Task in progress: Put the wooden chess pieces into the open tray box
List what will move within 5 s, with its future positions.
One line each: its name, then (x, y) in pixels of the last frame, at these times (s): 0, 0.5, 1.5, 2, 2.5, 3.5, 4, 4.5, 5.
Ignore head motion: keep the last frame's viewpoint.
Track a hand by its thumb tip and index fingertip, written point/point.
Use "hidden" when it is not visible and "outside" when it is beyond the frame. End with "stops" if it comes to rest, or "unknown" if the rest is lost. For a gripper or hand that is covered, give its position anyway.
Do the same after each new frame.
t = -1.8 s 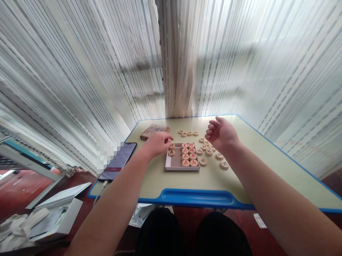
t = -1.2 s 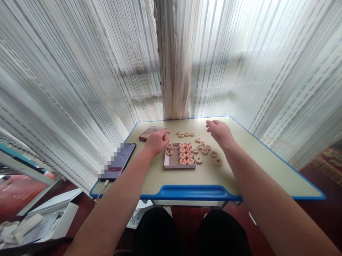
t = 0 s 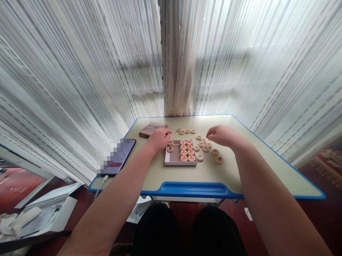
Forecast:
round wooden chess piece: (199, 138) (199, 138) (197, 136) (195, 131) (173, 147) stops
left hand: (168, 134)/(171, 133) (168, 135)/(171, 136) (168, 136)/(171, 137) (167, 136)/(171, 137) (168, 136)/(173, 137) (172, 142)/(176, 140) stops
right hand: (210, 139)/(207, 140) (207, 140)/(206, 139) (195, 134)/(198, 136) (193, 134)/(194, 131) (174, 152)/(172, 149) stops

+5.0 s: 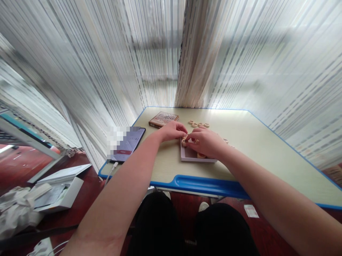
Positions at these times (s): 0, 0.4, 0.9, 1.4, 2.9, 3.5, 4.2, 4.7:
round wooden chess piece: (194, 125) (194, 125) (195, 125) (197, 128) (188, 147) (187, 149) stops
left hand: (184, 136)/(187, 135) (185, 133)/(187, 134) (188, 130)/(188, 134) (187, 131)/(187, 134) (190, 132)/(188, 134) stops
right hand: (187, 143)/(186, 142) (208, 121)/(205, 122) (200, 125)/(195, 127) (206, 129)/(196, 129) (192, 150)/(190, 152) (191, 150)/(190, 151) (189, 150)/(185, 153) (189, 151)/(185, 153)

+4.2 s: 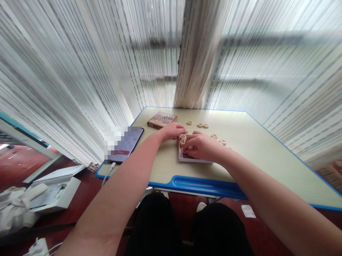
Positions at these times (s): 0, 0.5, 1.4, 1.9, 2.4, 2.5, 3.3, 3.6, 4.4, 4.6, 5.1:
left hand: (188, 132)/(187, 134) (188, 132)/(187, 134) (184, 144)/(189, 133) (185, 141)/(189, 134) stops
right hand: (187, 150)/(183, 153) (187, 151)/(183, 153) (186, 151)/(182, 153) (186, 150)/(182, 151) (197, 155)/(195, 154) (197, 156)/(194, 155) (201, 147)/(195, 149) (200, 148)/(196, 149) (198, 147)/(194, 148) (199, 148)/(194, 149) (200, 152)/(196, 154)

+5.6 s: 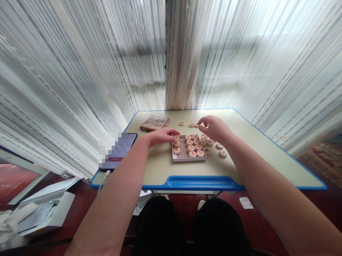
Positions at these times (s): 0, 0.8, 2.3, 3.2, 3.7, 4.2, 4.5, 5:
round wooden chess piece: (210, 143) (210, 143) (210, 143) (211, 143) (210, 141) (204, 124) (202, 119) (199, 118)
left hand: (178, 142)/(181, 135) (178, 142)/(181, 136) (181, 131)/(179, 135) (182, 132)/(178, 134) (181, 131)/(178, 134) (180, 132)/(179, 134) stops
right hand: (199, 126)/(197, 126) (207, 125)/(201, 125) (218, 144)/(210, 139) (214, 146)/(210, 141) (213, 145)/(209, 140) (203, 125)/(205, 124) (200, 123)/(200, 120) (197, 121)/(197, 116)

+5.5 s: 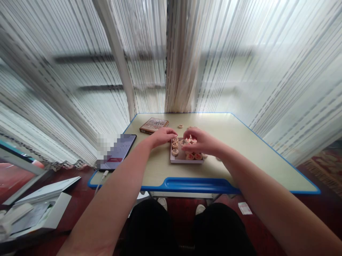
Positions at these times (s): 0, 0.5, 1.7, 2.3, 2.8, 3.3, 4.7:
round wooden chess piece: (183, 143) (174, 149) stops
round wooden chess piece: (217, 148) (217, 148) (217, 148) (217, 148) (217, 148) (216, 147) (180, 156)
right hand: (183, 148)/(184, 140) (175, 154)/(175, 147) (177, 151)/(176, 149) (200, 130)/(197, 131) (219, 142)/(217, 141) (214, 145)/(217, 145) (174, 161)/(173, 155)

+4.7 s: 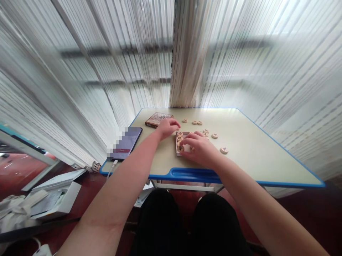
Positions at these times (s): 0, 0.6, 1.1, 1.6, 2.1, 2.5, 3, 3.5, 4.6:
right hand: (180, 153)/(179, 147) (184, 148)/(186, 151) (184, 146)/(187, 151) (182, 147)/(184, 149) (182, 147)/(185, 151) (183, 147)/(188, 152) (183, 143)/(181, 142) stops

